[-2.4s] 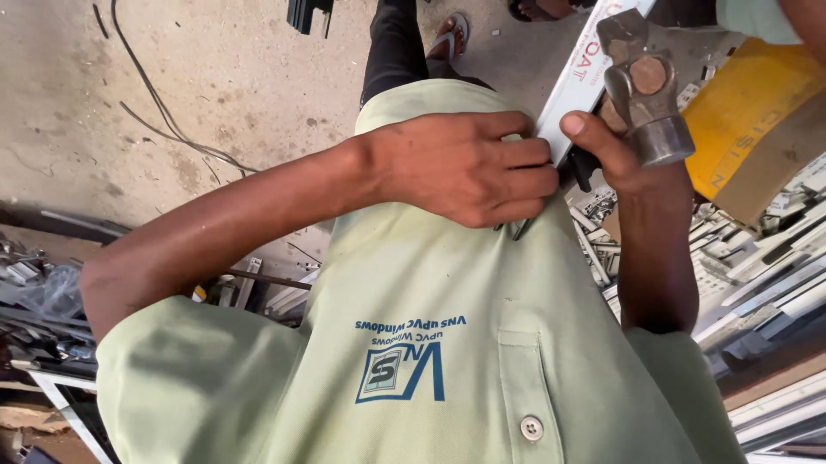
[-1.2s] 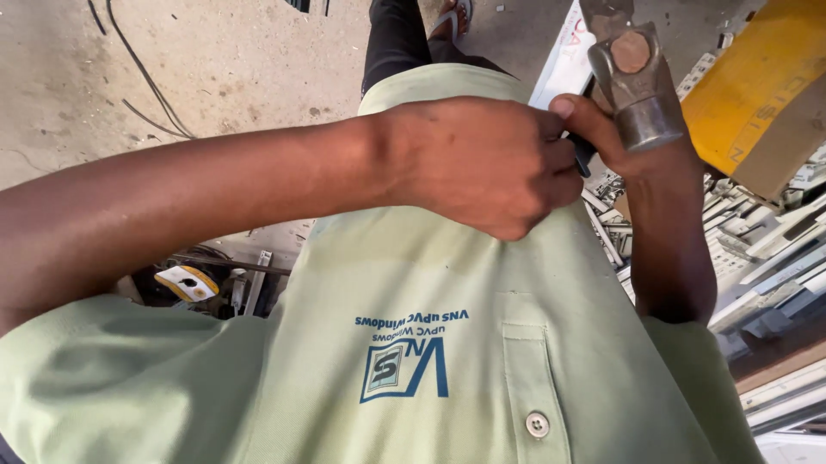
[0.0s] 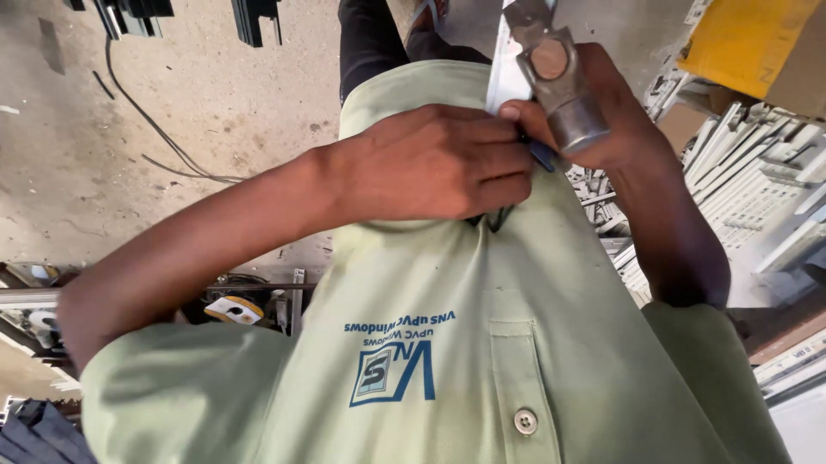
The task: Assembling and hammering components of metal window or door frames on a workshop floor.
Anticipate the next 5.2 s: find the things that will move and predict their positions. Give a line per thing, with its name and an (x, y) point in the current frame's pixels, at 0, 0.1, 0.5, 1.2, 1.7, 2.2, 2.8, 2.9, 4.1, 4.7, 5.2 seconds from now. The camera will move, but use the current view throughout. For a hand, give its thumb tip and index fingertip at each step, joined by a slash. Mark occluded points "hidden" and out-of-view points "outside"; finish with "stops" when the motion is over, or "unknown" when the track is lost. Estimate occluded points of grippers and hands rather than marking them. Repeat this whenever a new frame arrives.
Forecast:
wooden-handled hammer: (555, 70) (557, 67) (550, 55) (563, 63) (580, 65) (581, 68) (578, 76) (577, 72) (651, 19) (710, 54) (650, 120)
dark metal frame profile with white film: (511, 71) (510, 74) (501, 69) (515, 68) (532, 73) (537, 72) (531, 76) (533, 73) (509, 58) (559, 47) (562, 37)
small black plastic insert: (539, 153) (543, 151) (538, 144) (557, 161) (562, 155) (565, 156) (563, 161) (562, 156) (578, 122) (561, 121) (540, 138)
left hand: (489, 183)/(499, 176) (477, 190)/(489, 182) (455, 195)/(451, 183) (476, 181)/(498, 166) (511, 186)/(510, 178) (529, 177)/(510, 182) (544, 170)/(534, 178) (542, 151)/(530, 157) (533, 118)/(529, 54) (562, 42)/(559, 54) (548, 32)/(563, 47)
right hand: (518, 110)/(541, 83) (512, 111)/(537, 83) (504, 109)/(533, 94) (515, 105)/(542, 77) (526, 113)/(552, 101) (531, 111)/(558, 90) (525, 117)/(548, 99) (529, 128)/(546, 104) (559, 96)/(567, 71) (573, 130)/(599, 113) (551, 126)/(583, 102)

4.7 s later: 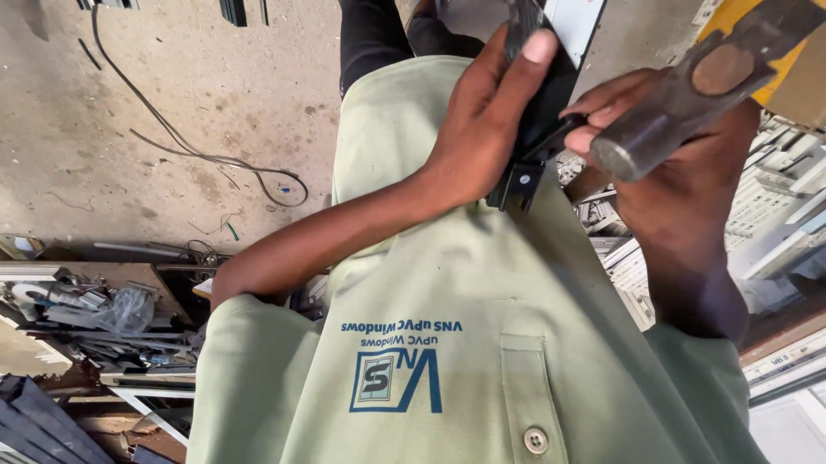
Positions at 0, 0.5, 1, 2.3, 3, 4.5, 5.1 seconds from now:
wooden-handled hammer: (710, 80) (644, 142) (644, 158) hidden (642, 37) (645, 72) (604, 22)
dark metal frame profile with white film: (558, 58) (535, 40) (566, 13) outside (600, 120) (501, 64) outside
small black plastic insert: (555, 137) (533, 152) (546, 144) hidden hidden hidden hidden
left hand: (560, 54)/(557, 64) (546, 44)/(561, 57) (552, 37)/(557, 68) (568, 19)/(565, 43) (568, 2)/(582, 46) outside/(604, 26) outside
right hand: (567, 147)/(594, 132) (545, 141)/(579, 119) (556, 133)/(573, 120) (542, 156)/(570, 139) (632, 73)/(656, 32) (650, 103)/(667, 64) (567, 64)/(582, 64)

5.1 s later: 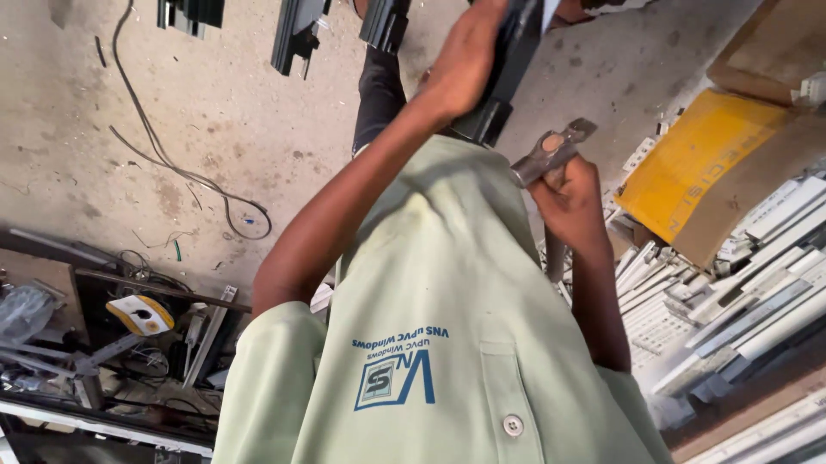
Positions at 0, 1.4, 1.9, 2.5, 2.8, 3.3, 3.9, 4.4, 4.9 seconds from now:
wooden-handled hammer: (554, 153) (551, 160) (548, 164) (525, 173) (520, 180) (481, 188) (465, 185) (563, 219) (599, 295)
dark metal frame profile with white film: (516, 39) (419, 1) outside stops
left hand: (515, 2)/(526, 16) (442, 69)/(431, 8) (450, 47)/outside (483, 17)/outside (470, 21)/outside (458, 31)/outside (456, 33)/outside (451, 43)/outside (451, 46)/outside
right hand: (526, 173)/(536, 176) (522, 174)/(532, 177) (516, 175)/(527, 176) (495, 184)/(508, 187) (493, 189)/(504, 188) (465, 201)/(472, 186) (450, 200)/(458, 177) (516, 227)/(531, 210) (608, 299)/(599, 276)

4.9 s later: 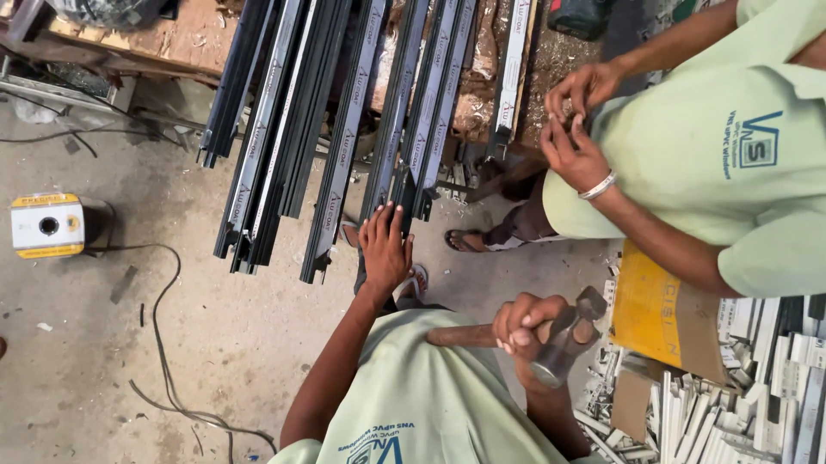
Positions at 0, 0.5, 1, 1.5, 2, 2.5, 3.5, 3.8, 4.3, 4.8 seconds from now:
wooden-handled hammer: (536, 335) (492, 372) (540, 408) (526, 390) (558, 275) (487, 356) (485, 336) (497, 387) (523, 375) (497, 398)
right hand: (539, 333)/(531, 324) (437, 365)/(449, 354) (434, 388)/(456, 375) (448, 354)/(463, 342) (462, 312)/(474, 315) (452, 322)/(475, 318) (452, 322)/(471, 321) (451, 333)/(468, 331) (460, 330)/(471, 333) (447, 335)/(462, 334)

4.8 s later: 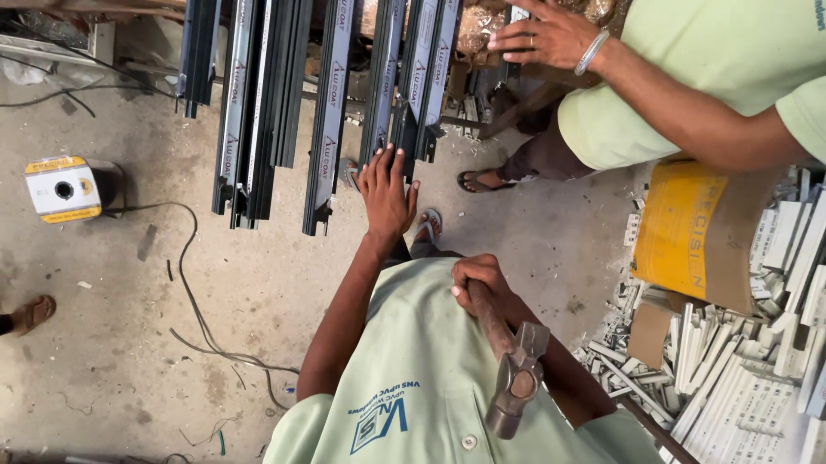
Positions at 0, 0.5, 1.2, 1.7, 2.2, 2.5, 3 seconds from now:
wooden-handled hammer: (505, 348) (501, 353) (534, 339) (537, 366) (477, 356) (464, 360) (408, 254)
left hand: (415, 182)/(398, 150) (417, 198)/(399, 167) (410, 265)/(399, 256) (407, 261)/(400, 254) (343, 279)/(344, 281) (353, 324)/(353, 324) (335, 319)/(338, 318)
right hand: (452, 287)/(469, 285) (446, 283)/(462, 283) (456, 279)/(464, 285) (458, 280)/(470, 287) (421, 272)/(441, 272) (409, 265)/(428, 264) (372, 272)/(387, 277)

